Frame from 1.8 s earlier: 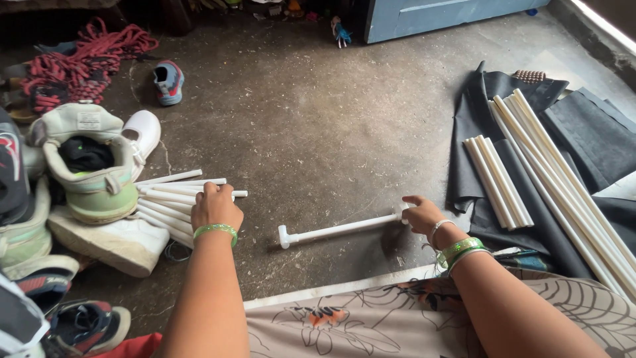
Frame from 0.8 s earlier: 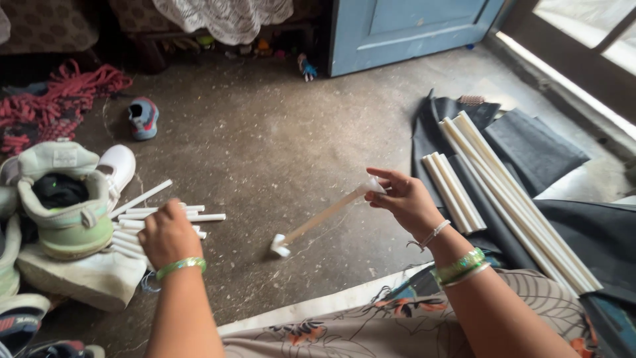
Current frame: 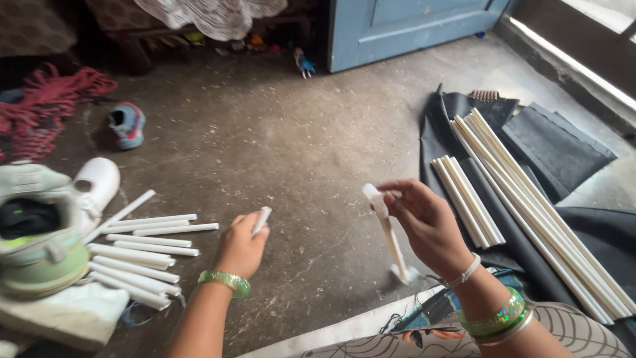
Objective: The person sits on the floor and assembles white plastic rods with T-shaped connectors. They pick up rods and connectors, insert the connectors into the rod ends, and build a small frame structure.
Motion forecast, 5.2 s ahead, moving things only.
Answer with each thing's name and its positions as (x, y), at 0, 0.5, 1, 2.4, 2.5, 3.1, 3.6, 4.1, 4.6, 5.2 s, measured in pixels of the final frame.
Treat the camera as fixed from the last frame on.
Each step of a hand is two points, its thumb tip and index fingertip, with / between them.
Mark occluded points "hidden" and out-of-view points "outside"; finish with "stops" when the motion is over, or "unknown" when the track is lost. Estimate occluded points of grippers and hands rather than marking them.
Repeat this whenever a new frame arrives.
white rod with T-connectors on both ends: (391, 239) (359, 235) (360, 243) (383, 262) (383, 264) (389, 266) (391, 263) (389, 272) (385, 268) (380, 258)
short white plastic rod: (256, 228) (307, 244) (305, 243) (322, 258) (324, 259) (331, 256) (345, 250) (334, 259) (329, 259) (321, 246)
left hand: (265, 224)/(262, 207) (342, 243)/(340, 206) (328, 247)/(329, 216) (365, 251)/(363, 230) (369, 249)/(362, 241) (363, 258)/(353, 228) (388, 247)/(359, 248) (350, 234)/(332, 244) (356, 258)/(350, 235) (356, 244)/(332, 255)
right hand: (389, 201)/(379, 191) (378, 203)/(369, 188) (379, 205)/(370, 193) (380, 198)/(362, 219) (381, 198)/(363, 220) (391, 196)/(372, 216) (401, 190)/(381, 211) (405, 200)/(386, 221) (396, 196)/(376, 217) (418, 195)/(366, 204)

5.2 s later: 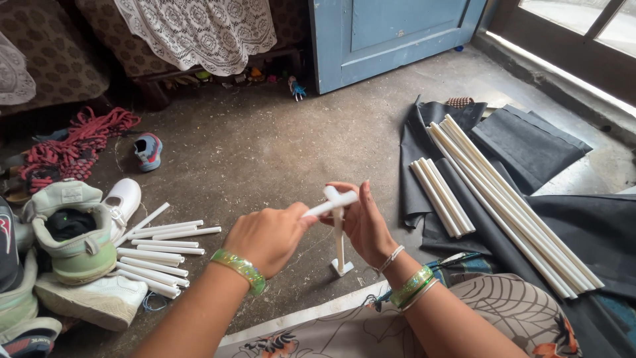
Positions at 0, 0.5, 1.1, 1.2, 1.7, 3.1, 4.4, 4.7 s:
white rod with T-connectors on both ends: (339, 234) (288, 218) (296, 206) (297, 203) (309, 200) (333, 163) (328, 157) (337, 165)
short white plastic rod: (288, 221) (208, 222) (225, 191) (227, 171) (250, 161) (287, 107) (339, 82) (332, 77)
short white plastic rod: (165, 243) (165, 243) (165, 243) (165, 243) (165, 242) (285, 239) (278, 238) (273, 241)
left hand: (312, 217)/(299, 230) (217, 211)/(230, 223) (179, 237)/(181, 242) (192, 244)/(190, 245) (193, 256)/(198, 250) (292, 247)/(294, 221) (287, 242)/(283, 223) (284, 247)/(280, 230)
right hand: (364, 182)/(329, 193) (315, 254)/(324, 238) (318, 238)/(331, 250) (315, 234)/(322, 245) (313, 225)/(318, 237) (333, 189)/(326, 190) (343, 185)/(328, 183) (340, 192)/(333, 187)

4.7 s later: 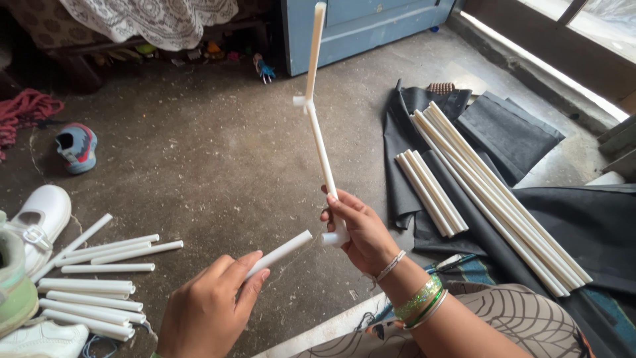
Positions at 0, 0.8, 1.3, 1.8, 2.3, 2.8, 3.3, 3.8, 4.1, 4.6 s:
white rod with T-connectors on both ends: (324, 164) (304, 185) (292, 199) (271, 233) (291, 213) (295, 207) (283, 208) (284, 210) (297, 210) (305, 212)
short white plastic rod: (315, 52) (256, 86) (194, 133) (186, 153) (282, 101) (322, 120) (295, 158) (305, 152) (337, 143) (315, 105)
short white plastic rod: (250, 268) (245, 279) (221, 274) (135, 268) (233, 283) (239, 285) (277, 301) (242, 275) (201, 291) (205, 299)
left hand: (266, 278)/(258, 252) (258, 278)/(252, 257) (232, 273)/(225, 260) (156, 258)/(152, 264) (250, 271)/(242, 271) (260, 274)/(253, 276) (303, 300)/(289, 287) (253, 275)/(246, 275) (206, 291)/(195, 284) (206, 303)/(190, 292)
right hand: (330, 199)/(319, 191) (312, 223)/(305, 217) (301, 258)/(303, 240) (289, 274)/(284, 265) (298, 254)/(292, 246) (303, 246)/(288, 239) (296, 252)/(283, 245) (299, 249)/(285, 245) (297, 252)/(293, 243) (293, 257)/(304, 240)

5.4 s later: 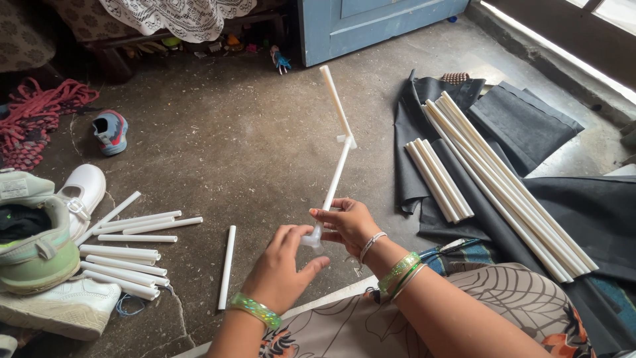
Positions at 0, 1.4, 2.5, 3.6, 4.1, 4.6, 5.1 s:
white rod with T-connectors on both ends: (334, 185) (379, 183) stops
short white plastic rod: (336, 100) (409, 94) (428, 70) (436, 76) (430, 70) (418, 64) (416, 70)
left hand: (322, 254)/(308, 228) (336, 252)/(345, 234) (352, 246)/(334, 248) (354, 248)/(333, 236) (348, 243)/(336, 233) (316, 229)/(341, 247) (320, 230)/(342, 248)
right hand: (313, 212)/(320, 206) (375, 170)/(371, 197) (385, 161)/(375, 190) (389, 160)/(376, 186) (387, 160)/(376, 187) (386, 159)/(378, 191) (383, 162)/(377, 194)

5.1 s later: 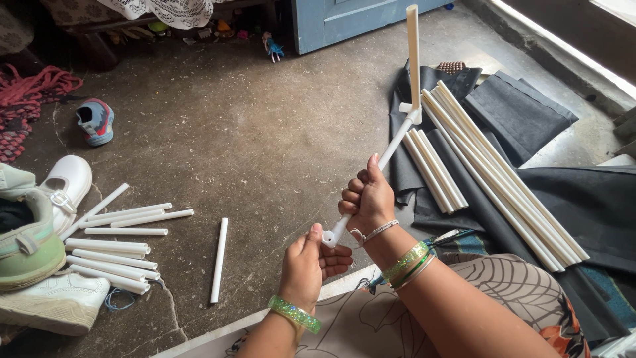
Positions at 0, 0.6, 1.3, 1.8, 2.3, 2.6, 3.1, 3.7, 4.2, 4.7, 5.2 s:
white rod with T-connectors on both ends: (376, 171) (370, 173) (333, 185) (285, 201) (292, 201) (292, 205) (286, 200) (262, 204) (234, 232) (215, 256) (210, 258)
short white plastic rod: (413, 57) (416, 68) (336, 79) (277, 122) (275, 124) (270, 129) (294, 144) (260, 189) (215, 250) (195, 285) (163, 287)
left hand: (314, 224)/(336, 241) (320, 237)/(329, 246) (318, 240)/(325, 237) (295, 237)/(293, 233) (286, 236)/(290, 237) (288, 242)/(287, 243) (283, 236)/(284, 239) (242, 215)/(239, 214) (284, 214)/(281, 193) (302, 216)/(289, 197) (310, 221)/(293, 202)
right hand: (378, 153)/(372, 185) (369, 161)/(362, 189) (332, 185)/(318, 189) (304, 255)/(302, 235) (309, 253)/(305, 244) (316, 257)/(311, 249) (307, 244)/(306, 234) (322, 205)/(310, 197) (328, 198)/(310, 191) (323, 202)/(313, 167) (330, 183)/(304, 173)

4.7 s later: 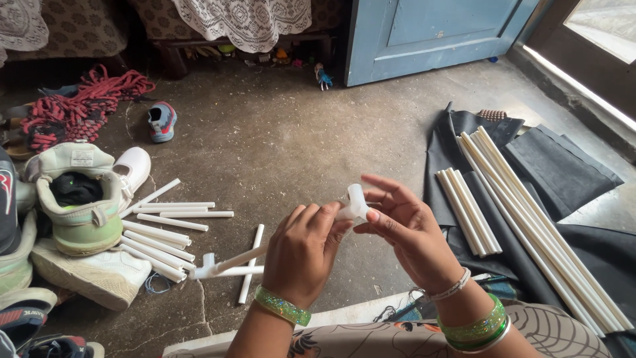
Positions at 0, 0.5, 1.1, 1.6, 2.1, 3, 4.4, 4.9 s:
white rod with T-connectors on both ends: (268, 248) (262, 249) (257, 246) (291, 212) (286, 204) (388, 172) (364, 173) (358, 172)
short white plastic rod: (248, 271) (221, 268) (204, 269) (214, 245) (223, 223) (397, 166) (399, 147) (389, 144)
short white plastic rod: (251, 264) (251, 264) (251, 264) (251, 264) (251, 264) (255, 257) (286, 198) (292, 194)
left hand: (350, 223)/(337, 206) (353, 231)/(339, 212) (347, 234)/(329, 223) (275, 227)/(246, 195) (177, 196)/(184, 183) (260, 260)/(251, 248) (297, 206)/(301, 201) (304, 202)/(304, 201)
right hand: (371, 213)/(361, 183) (377, 198)/(352, 187) (368, 208)/(355, 193) (383, 198)/(370, 185) (383, 192)/(372, 180) (360, 206)/(359, 199) (332, 213)/(327, 215) (330, 213)/(322, 213)

